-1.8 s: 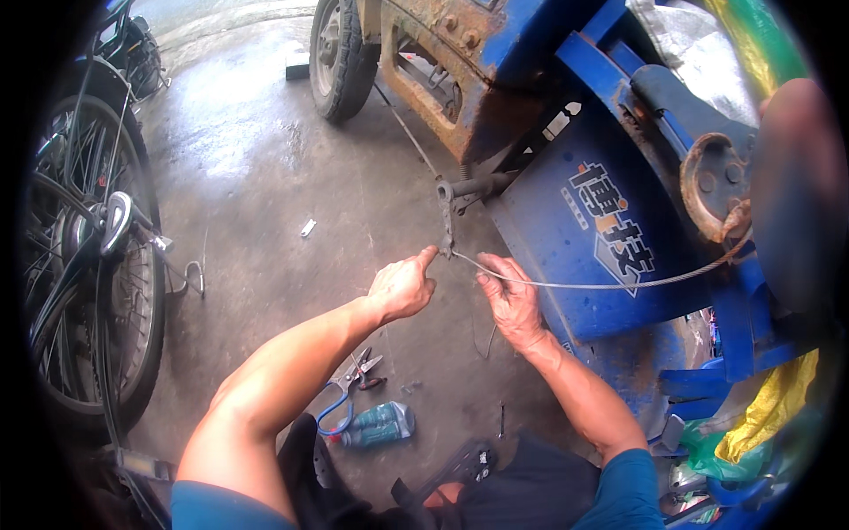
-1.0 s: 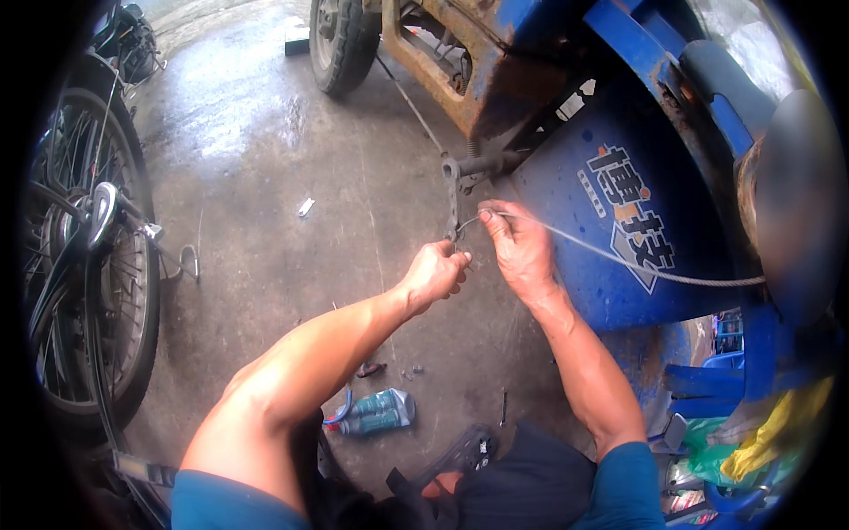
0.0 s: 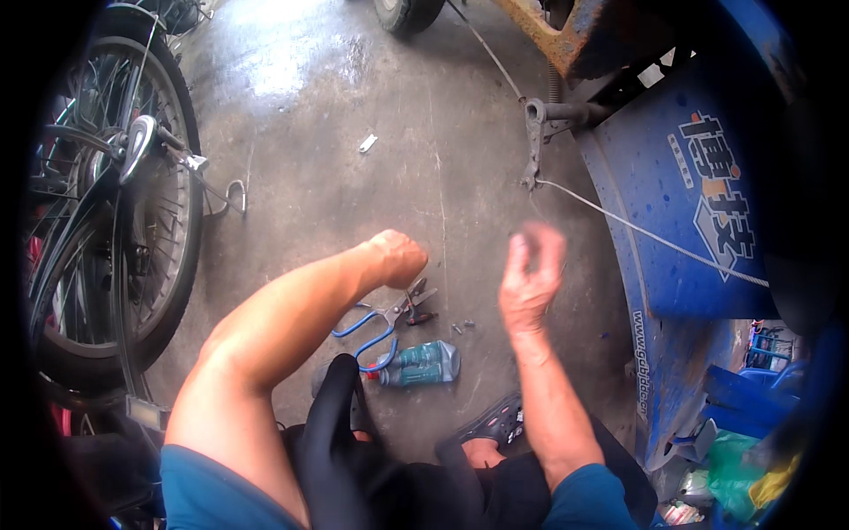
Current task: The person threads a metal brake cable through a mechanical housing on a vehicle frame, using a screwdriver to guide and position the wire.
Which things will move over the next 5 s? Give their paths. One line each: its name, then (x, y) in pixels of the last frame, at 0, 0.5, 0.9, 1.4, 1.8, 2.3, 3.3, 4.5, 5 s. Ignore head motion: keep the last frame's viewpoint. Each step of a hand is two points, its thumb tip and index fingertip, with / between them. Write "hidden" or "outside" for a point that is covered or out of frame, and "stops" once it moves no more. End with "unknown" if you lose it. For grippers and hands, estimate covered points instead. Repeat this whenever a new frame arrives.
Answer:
steel brake cable: (624, 221) (624, 221) (624, 221) (624, 221) (591, 193) (588, 185) (585, 183) (607, 206) (601, 209)
black and orange T-handle screwdriver: (418, 315) (403, 278) (424, 288) (447, 251) (447, 217) (454, 218) (449, 189) (463, 203) (454, 183)
left hand: (406, 269)/(411, 266) (428, 322)/(424, 317) (418, 327)/(412, 314) (448, 280)/(446, 268) (454, 241)/(460, 220) (460, 241)/(465, 220) (421, 222)/(465, 189) (435, 239)/(462, 206) (436, 216)/(465, 185)
right hand: (515, 239)/(525, 226) (476, 271)/(478, 267) (483, 260)/(484, 254) (546, 199)/(562, 186) (559, 156)/(536, 171) (569, 155)/(538, 177) (568, 157)/(538, 181) (555, 193)/(544, 186) (551, 194)/(544, 188)

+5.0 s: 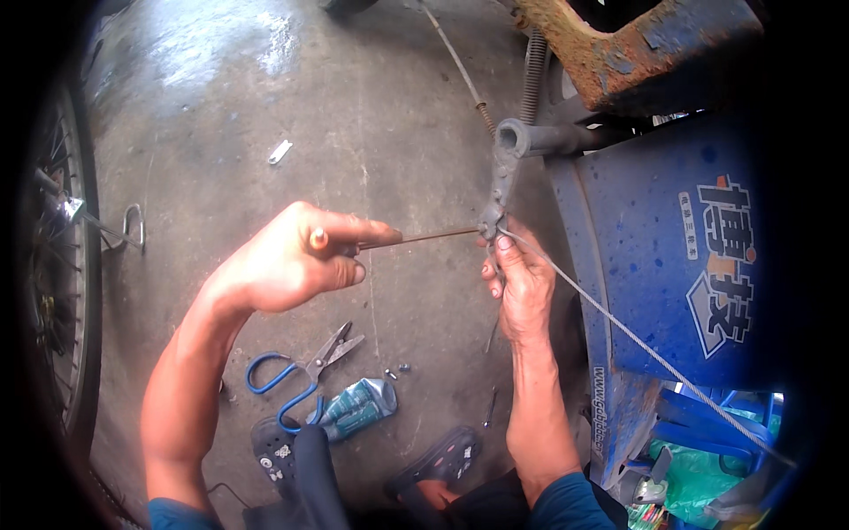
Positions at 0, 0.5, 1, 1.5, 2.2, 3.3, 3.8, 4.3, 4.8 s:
steel brake cable: (597, 306) (599, 308) (595, 316) (594, 317) (592, 318) (593, 321) (617, 322) (670, 341) (670, 341)
black and orange T-handle screwdriver: (379, 244) (380, 244) (383, 242) (374, 233) (385, 239) (377, 231) (311, 270) (393, 210) (395, 53)
left hand: (355, 276)/(394, 231) (356, 281)/(387, 237) (360, 276)/(385, 237) (342, 252)/(377, 225) (329, 263)/(384, 227) (362, 236)/(373, 228) (333, 300)/(330, 281) (438, 253)/(413, 215) (371, 77)/(371, 70)
right hand: (505, 235)/(495, 220) (493, 242)/(480, 228) (477, 237)/(468, 234) (485, 238)/(480, 245) (497, 241)/(495, 228) (491, 241)/(491, 227) (489, 236)/(490, 220) (475, 340)/(482, 310) (445, 378)/(445, 356)

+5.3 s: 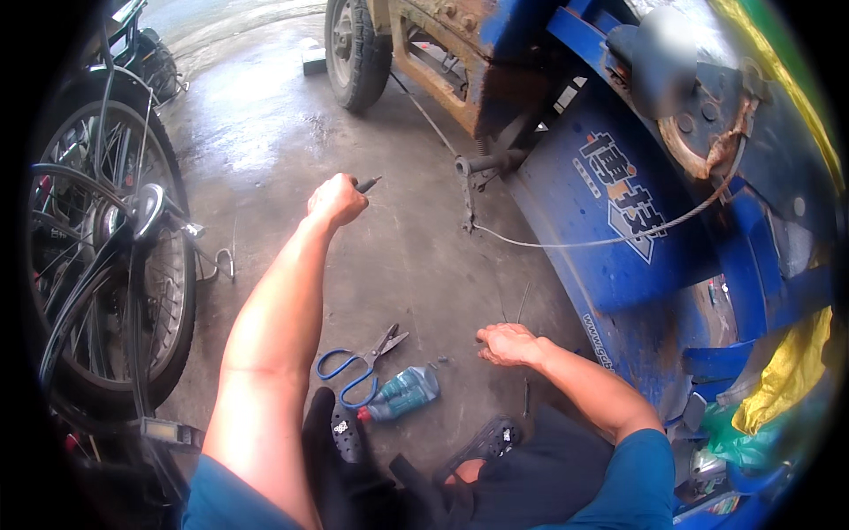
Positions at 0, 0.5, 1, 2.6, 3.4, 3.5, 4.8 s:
black and orange T-handle screwdriver: (361, 188) (362, 183) (370, 182) (368, 188) (375, 188) (376, 188) (384, 193)
left hand: (355, 201)/(351, 194) (360, 196)/(359, 192) (363, 195)/(360, 194) (364, 200)/(360, 194) (370, 198)/(368, 192) (369, 199)/(367, 192) (378, 204)/(374, 196)
right hand: (483, 355)/(484, 342) (501, 357)/(502, 345) (499, 354)/(500, 343) (496, 360)/(495, 346) (500, 358)/(499, 344) (500, 358)/(499, 345) (492, 361)/(489, 346)

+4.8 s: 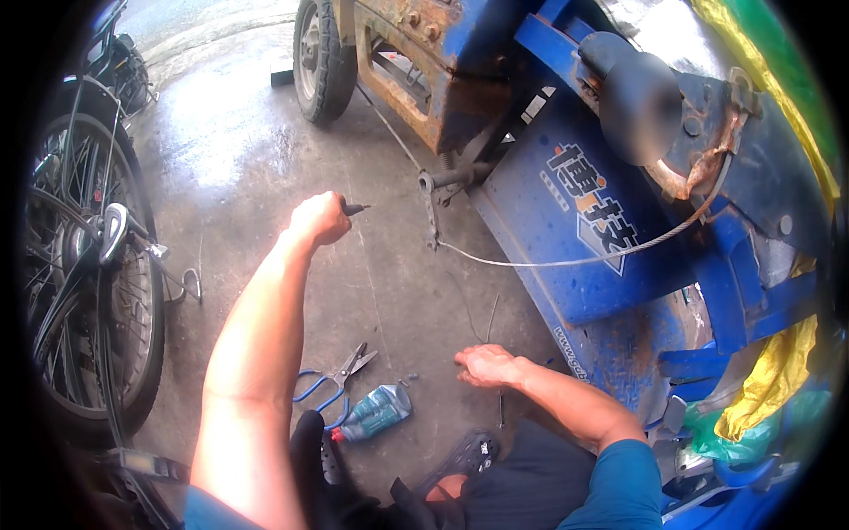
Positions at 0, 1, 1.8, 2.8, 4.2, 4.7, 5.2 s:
right hand: (464, 377)/(461, 361) (465, 375)/(462, 360) (463, 299)/(480, 279) (492, 239)/(492, 227) (459, 304)/(463, 288) (474, 340)/(480, 331) (470, 345)/(474, 335)

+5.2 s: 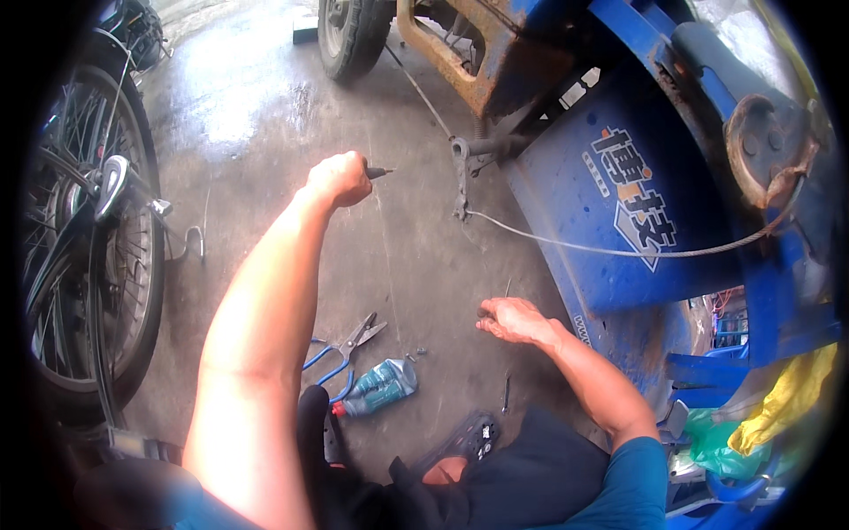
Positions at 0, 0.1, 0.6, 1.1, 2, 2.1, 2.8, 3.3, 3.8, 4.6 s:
steel brake cable: (584, 248) (584, 248) (584, 248) (584, 248) (584, 248) (584, 248) (610, 264) (606, 258) (611, 261) (613, 261)
black and orange T-handle screwdriver: (371, 172) (373, 172) (379, 175) (370, 172) (374, 183) (377, 184) (356, 183) (358, 184) (363, 194) (358, 187)
left hand: (362, 181)/(358, 176) (363, 181)/(360, 176) (364, 184)/(363, 181) (359, 182)/(357, 176) (383, 195)/(363, 184) (384, 193)/(365, 185) (349, 191)/(353, 191) (351, 188)/(354, 187) (367, 191)/(357, 186) (348, 186)/(354, 182)
right hand: (484, 324)/(489, 314) (484, 324)/(490, 314) (481, 312)/(483, 299) (487, 276)/(499, 271) (485, 262)/(501, 260) (489, 254)/(505, 245) (623, 283)/(555, 261) (604, 264)/(548, 277) (601, 259)/(555, 276) (598, 260)/(553, 277)

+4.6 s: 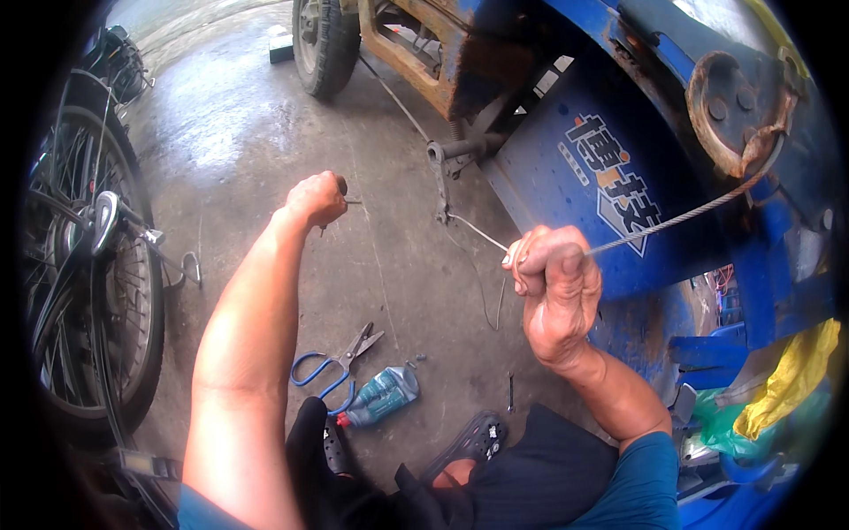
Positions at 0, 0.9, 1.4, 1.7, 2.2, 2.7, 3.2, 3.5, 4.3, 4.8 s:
steel brake cable: (594, 250) (588, 252) (584, 256) (566, 256) (566, 256) (566, 256) (590, 254) (586, 250) (573, 242) (573, 219)
black and orange T-handle screwdriver: (342, 200) (340, 203) (340, 191) (343, 213) (343, 212) (345, 214) (347, 209) (356, 149) (386, 211) (367, 191)
left hand: (332, 200)/(338, 195) (331, 200)/(332, 198) (333, 200)/(333, 200) (335, 204)/(335, 202) (333, 203)/(333, 201) (334, 204)/(334, 203) (338, 195)/(335, 196) (341, 146)/(341, 145) (389, 216)/(398, 211) (350, 208)/(363, 202)
right hand: (573, 251)/(530, 272) (564, 254)/(527, 270) (565, 251)/(528, 263) (525, 258)/(510, 264) (579, 268)/(508, 272) (575, 266)/(508, 277) (582, 252)/(552, 248) (565, 248)/(546, 247) (521, 237)/(517, 230) (501, 214)/(500, 205)

